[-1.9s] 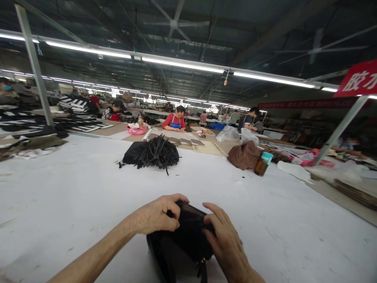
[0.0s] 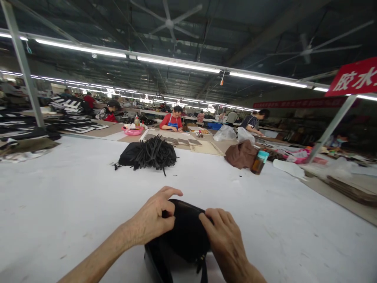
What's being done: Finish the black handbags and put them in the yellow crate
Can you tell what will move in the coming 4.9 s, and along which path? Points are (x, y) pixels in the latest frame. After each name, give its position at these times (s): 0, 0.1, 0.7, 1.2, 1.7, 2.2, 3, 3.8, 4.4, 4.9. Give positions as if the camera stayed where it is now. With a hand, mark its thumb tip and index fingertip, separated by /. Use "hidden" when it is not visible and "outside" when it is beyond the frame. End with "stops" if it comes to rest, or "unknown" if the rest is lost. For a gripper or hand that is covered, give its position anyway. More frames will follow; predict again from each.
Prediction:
black handbag: (177, 242) (175, 245) (173, 248) (173, 243) (172, 242) (176, 241) (175, 241) (174, 240) (174, 242) (185, 255)
left hand: (170, 221)/(168, 227) (167, 232)/(168, 239) (168, 239)/(175, 247) (165, 215)/(163, 223) (161, 207)/(160, 212) (161, 208)/(161, 211) (160, 207)/(160, 211) (160, 207)/(161, 211) (161, 233)/(170, 196) (149, 214)/(163, 214)
right hand: (208, 222)/(199, 216) (207, 223)/(196, 216) (204, 221)/(195, 224) (198, 219)/(195, 226) (196, 208)/(193, 213) (200, 213)/(198, 215) (199, 209)/(194, 212) (192, 205)/(191, 212) (182, 204)/(185, 210) (197, 217)/(200, 227)

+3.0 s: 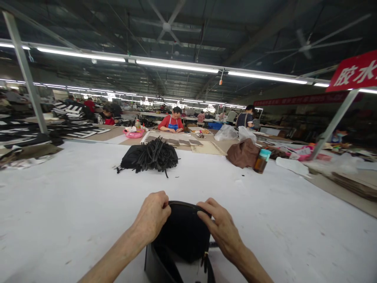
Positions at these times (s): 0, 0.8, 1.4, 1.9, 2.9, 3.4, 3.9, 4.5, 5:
black handbag: (178, 243) (177, 242) (178, 243) (189, 257) (194, 258) (193, 257) (192, 255) (183, 255) (185, 252)
left hand: (162, 209)/(162, 213) (162, 209)/(163, 213) (164, 235)/(172, 197) (152, 216)/(166, 216) (163, 223)/(176, 226) (169, 221)/(170, 222) (176, 219)/(173, 199) (151, 231)/(166, 227) (162, 222)/(181, 206)
right hand: (201, 210)/(196, 213) (195, 206)/(194, 213) (184, 206)/(187, 211) (200, 218)/(203, 228) (198, 212)/(201, 221) (184, 213)/(186, 215) (185, 207)/(187, 211) (215, 215)/(217, 223) (212, 217)/(214, 225)

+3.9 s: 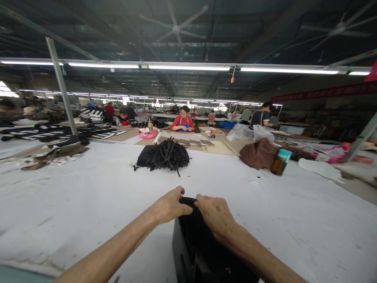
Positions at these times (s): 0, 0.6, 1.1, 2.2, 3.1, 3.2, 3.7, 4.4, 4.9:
black handbag: (205, 247) (197, 246) (199, 243) (199, 243) (195, 240) (196, 241) (195, 240) (193, 238) (204, 240)
left hand: (190, 213)/(186, 196) (168, 222)/(180, 220) (177, 214)/(194, 201) (199, 212)/(206, 217) (197, 206)/(201, 211) (196, 207)/(200, 210) (179, 222)/(180, 202) (171, 231)/(176, 214) (177, 225)/(181, 216)
right hand: (198, 204)/(200, 207) (227, 213)/(229, 220) (224, 214)/(227, 222) (224, 213)/(227, 219) (214, 210)/(216, 213) (215, 209)/(217, 214) (215, 210)/(219, 216) (207, 205)/(212, 214) (219, 210)/(218, 217)

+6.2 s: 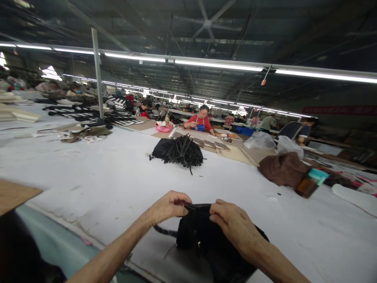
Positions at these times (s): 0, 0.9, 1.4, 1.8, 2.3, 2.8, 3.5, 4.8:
black handbag: (218, 245) (214, 244) (213, 244) (213, 244) (217, 248) (216, 247) (212, 245) (226, 247)
left hand: (188, 213)/(192, 210) (189, 210)/(191, 215) (189, 207)/(189, 214) (188, 200)/(187, 215) (180, 218)/(188, 214) (196, 214)/(192, 199) (193, 215)/(191, 214) (212, 207)/(199, 213)
right hand: (215, 214)/(217, 226) (199, 206)/(198, 205) (198, 207)/(197, 206) (192, 204)/(196, 209) (193, 203)/(197, 209) (194, 203)/(198, 211) (203, 201)/(201, 209) (224, 208)/(225, 224)

